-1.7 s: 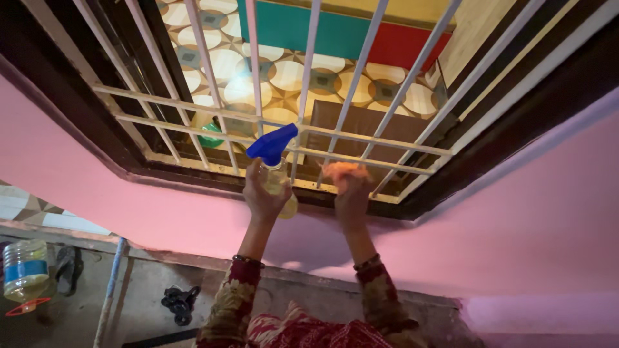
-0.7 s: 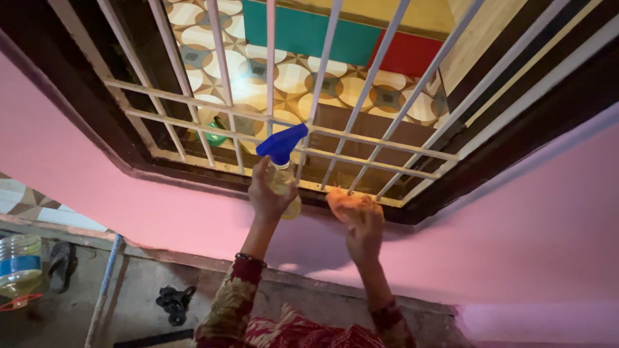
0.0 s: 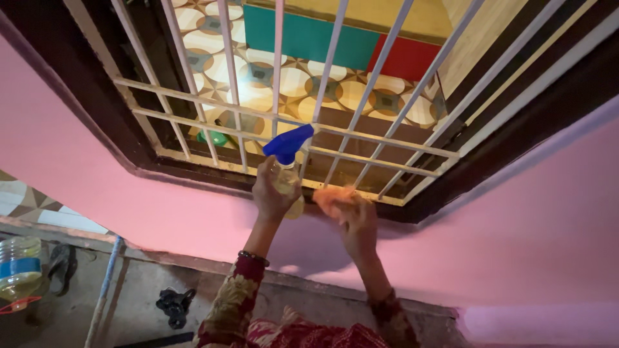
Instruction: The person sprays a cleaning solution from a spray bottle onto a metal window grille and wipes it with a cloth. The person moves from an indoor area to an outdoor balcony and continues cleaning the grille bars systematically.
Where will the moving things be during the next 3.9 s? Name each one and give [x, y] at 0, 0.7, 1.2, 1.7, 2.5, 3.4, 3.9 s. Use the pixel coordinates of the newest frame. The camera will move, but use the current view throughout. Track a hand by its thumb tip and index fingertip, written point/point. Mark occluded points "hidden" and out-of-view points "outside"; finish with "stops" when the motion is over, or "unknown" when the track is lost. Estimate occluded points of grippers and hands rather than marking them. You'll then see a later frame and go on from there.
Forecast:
clear spray bottle with blue trigger: [286, 172] [254, 171] [221, 158] [222, 158] [220, 157] [174, 147] [179, 152]
orange cloth: [339, 200] [318, 195] [298, 174] [282, 147] [273, 148] [269, 179] [240, 131]
left hand: [299, 179]/[270, 156] [271, 176]/[235, 156] [235, 166]/[202, 146] [235, 166]/[205, 143] [233, 165]/[203, 139] [191, 157]/[154, 136] [195, 159]/[160, 137]
right hand: [343, 210]/[339, 199] [321, 203]/[316, 187] [294, 190]/[288, 176] [273, 154]/[274, 142] [262, 162]/[265, 152] [261, 193]/[259, 180] [231, 139]/[233, 131]

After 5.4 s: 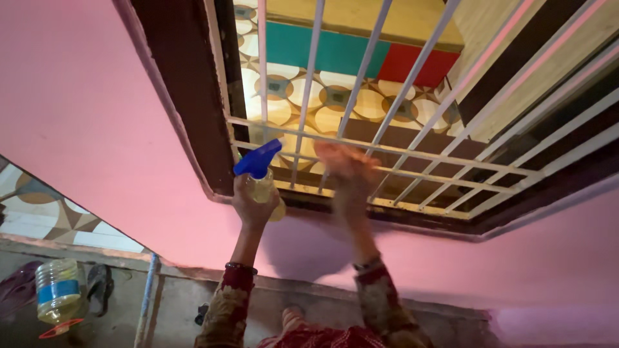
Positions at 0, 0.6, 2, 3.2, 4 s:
clear spray bottle with blue trigger: [261, 181] [258, 183] [229, 186] [318, 195] [374, 209]
orange cloth: [344, 159] [300, 176] [298, 190] [367, 201] [455, 217]
left hand: [274, 187]/[246, 168] [271, 189]/[238, 171] [245, 193]/[211, 177] [331, 204]/[302, 185] [384, 215]/[361, 199]
right hand: [336, 167]/[337, 156] [304, 191]/[293, 176] [296, 203]/[292, 202] [358, 212]/[358, 206] [443, 226]/[445, 215]

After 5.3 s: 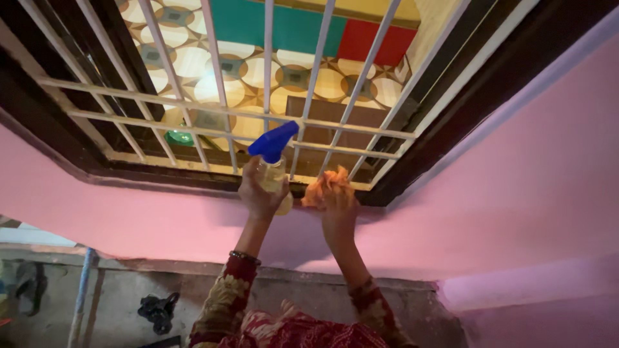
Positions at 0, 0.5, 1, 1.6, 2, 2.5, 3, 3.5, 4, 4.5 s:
clear spray bottle with blue trigger: [273, 169] [270, 170] [271, 172] [272, 171] [270, 169] [272, 168] [273, 165] [269, 177] [273, 202] [286, 207]
orange cloth: [329, 188] [325, 184] [376, 140] [339, 190] [353, 175] [370, 152] [347, 184] [347, 181] [344, 179] [346, 173]
left hand: [285, 173]/[254, 155] [285, 176]/[253, 157] [286, 177]/[254, 159] [286, 176]/[254, 157] [283, 174]/[252, 155] [285, 175]/[253, 154] [286, 176]/[253, 150] [285, 171]/[259, 141] [297, 194]/[293, 154] [320, 188]/[318, 167]
right hand: [326, 198]/[323, 183] [318, 193]/[325, 170] [363, 142]/[363, 139] [337, 192]/[333, 184] [343, 171]/[344, 171] [357, 161]/[374, 150] [338, 188]/[338, 183] [339, 184]/[339, 176] [341, 186]/[345, 169] [336, 183]/[346, 168]

